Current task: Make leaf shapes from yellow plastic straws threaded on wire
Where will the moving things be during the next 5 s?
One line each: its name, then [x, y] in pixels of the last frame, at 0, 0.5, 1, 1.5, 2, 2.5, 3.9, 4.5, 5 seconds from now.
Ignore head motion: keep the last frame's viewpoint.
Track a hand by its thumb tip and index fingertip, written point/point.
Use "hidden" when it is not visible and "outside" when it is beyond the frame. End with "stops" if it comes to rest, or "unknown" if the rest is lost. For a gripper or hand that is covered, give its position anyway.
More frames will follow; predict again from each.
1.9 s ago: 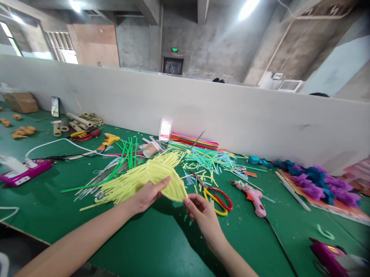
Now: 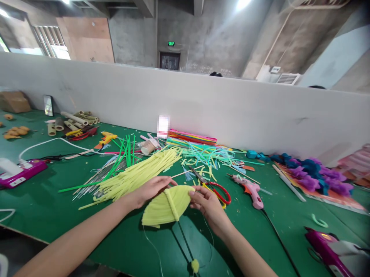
yellow leaf on wire stem: [168, 205] [165, 215] [164, 215] [162, 213] stops
left hand: [173, 181]/[177, 186] [179, 210]/[184, 200] [179, 210]/[182, 198] [179, 210]/[182, 197] [177, 217]/[185, 202] [178, 214]/[185, 199] [174, 219]/[186, 205] [179, 210]/[184, 200] [181, 207]/[181, 200]
right hand: [191, 191]/[189, 190] [185, 196]/[184, 195] [185, 196]/[184, 195] [180, 206]/[181, 199] [182, 208]/[181, 200] [179, 212]/[180, 198] [177, 216]/[178, 199] [179, 209]/[179, 198] [183, 199]/[183, 201]

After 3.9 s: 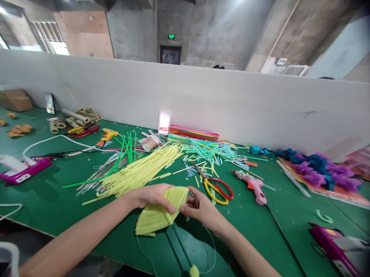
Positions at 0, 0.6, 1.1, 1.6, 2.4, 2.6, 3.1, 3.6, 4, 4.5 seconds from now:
yellow leaf on wire stem: [162, 211] [164, 209] [163, 210] [162, 213] [159, 215] [159, 215] [157, 218] [159, 217] [160, 201] [160, 188]
left hand: [176, 215]/[188, 201] [181, 206]/[186, 196] [183, 203]/[183, 196] [185, 201]/[179, 199] [182, 198]/[178, 197] [183, 198]/[178, 198] [179, 199]/[177, 199] [180, 190]/[179, 192] [174, 177]/[172, 177] [165, 164]/[164, 165]
right hand: [179, 212]/[180, 195] [181, 205]/[181, 194] [185, 195]/[185, 197] [181, 198]/[185, 200] [182, 199]/[184, 204] [180, 200]/[182, 205] [180, 199]/[181, 206] [182, 195]/[184, 200] [183, 201]/[181, 204] [203, 178]/[193, 185]

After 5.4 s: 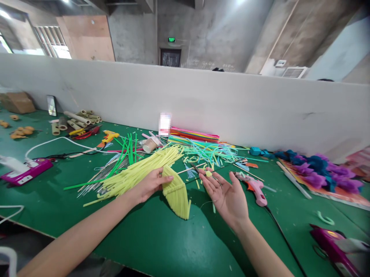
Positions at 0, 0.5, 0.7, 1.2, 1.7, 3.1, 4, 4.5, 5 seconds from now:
yellow leaf on wire stem: [176, 192] [181, 193] [182, 190] [182, 175] [170, 172] [170, 205] [169, 199] stops
left hand: [174, 177]/[175, 174] [174, 176]/[181, 184] [180, 192]/[181, 191] [168, 171]/[177, 176] [168, 173]/[169, 164] [181, 199]/[183, 197] [180, 190]/[180, 191] [179, 199]/[179, 187] [180, 199]/[181, 190]
right hand: [225, 172]/[211, 172] [218, 173]/[213, 169] [222, 173]/[216, 168] [225, 178]/[218, 174] [199, 197]/[196, 174] [205, 183]/[204, 186] [247, 176]/[250, 183] [246, 189]/[264, 195] [256, 188]/[262, 190]

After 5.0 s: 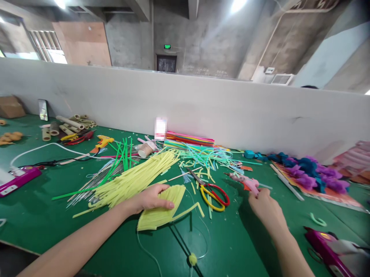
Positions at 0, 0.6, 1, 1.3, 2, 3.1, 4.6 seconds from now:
pink hot glue gun: [248, 184] [214, 178] [215, 178] [213, 178] [212, 180] [212, 179] [209, 183]
right hand: [251, 191]/[257, 193] [213, 187]/[218, 184] [214, 189]/[219, 183] [214, 190]/[218, 183] [214, 190]/[217, 182] [213, 190]/[217, 182] [212, 191]/[212, 188]

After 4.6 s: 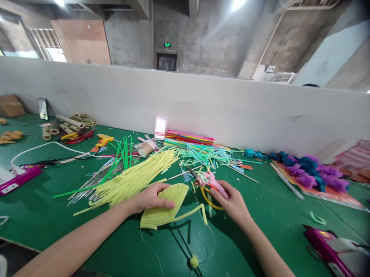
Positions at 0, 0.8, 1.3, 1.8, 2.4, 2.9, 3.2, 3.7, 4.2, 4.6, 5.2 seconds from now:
pink hot glue gun: [209, 182] [209, 183] [210, 182] [209, 183] [212, 179] [212, 180] [212, 180] [216, 179] [245, 183] [246, 187] [251, 190]
right hand: [212, 189]/[212, 187] [210, 192]/[210, 188] [212, 192]/[212, 188] [212, 192]/[212, 188] [212, 190]/[217, 182] [213, 192]/[216, 183] [214, 192]/[216, 184] [217, 187]/[220, 183] [242, 186]/[250, 194] [243, 189]/[256, 194] [197, 219]/[197, 204]

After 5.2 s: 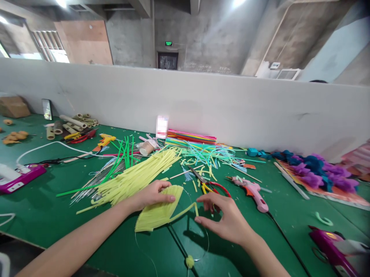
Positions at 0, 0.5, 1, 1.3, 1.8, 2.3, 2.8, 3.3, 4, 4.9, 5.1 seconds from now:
yellow leaf on wire stem: [160, 209] [159, 208] [159, 208] [159, 208] [160, 208] [160, 212] [161, 219] [162, 225] [160, 227] [158, 224] [158, 224]
left hand: [177, 199]/[175, 196] [178, 198]/[176, 195] [177, 198]/[176, 193] [177, 198]/[176, 194] [177, 199]/[176, 194] [177, 201]/[175, 196] [181, 209]/[176, 204] [184, 213]/[179, 208] [184, 208]/[184, 210] [181, 201]/[184, 205] [181, 201]/[182, 206]
right hand: [198, 218]/[198, 203] [199, 202]/[196, 200] [196, 206]/[192, 204] [194, 204]/[189, 203] [194, 203]/[189, 201] [193, 200]/[193, 193] [197, 194]/[190, 194] [194, 193]/[189, 193] [191, 198]/[184, 193] [184, 211]/[179, 204] [184, 211]/[178, 205]

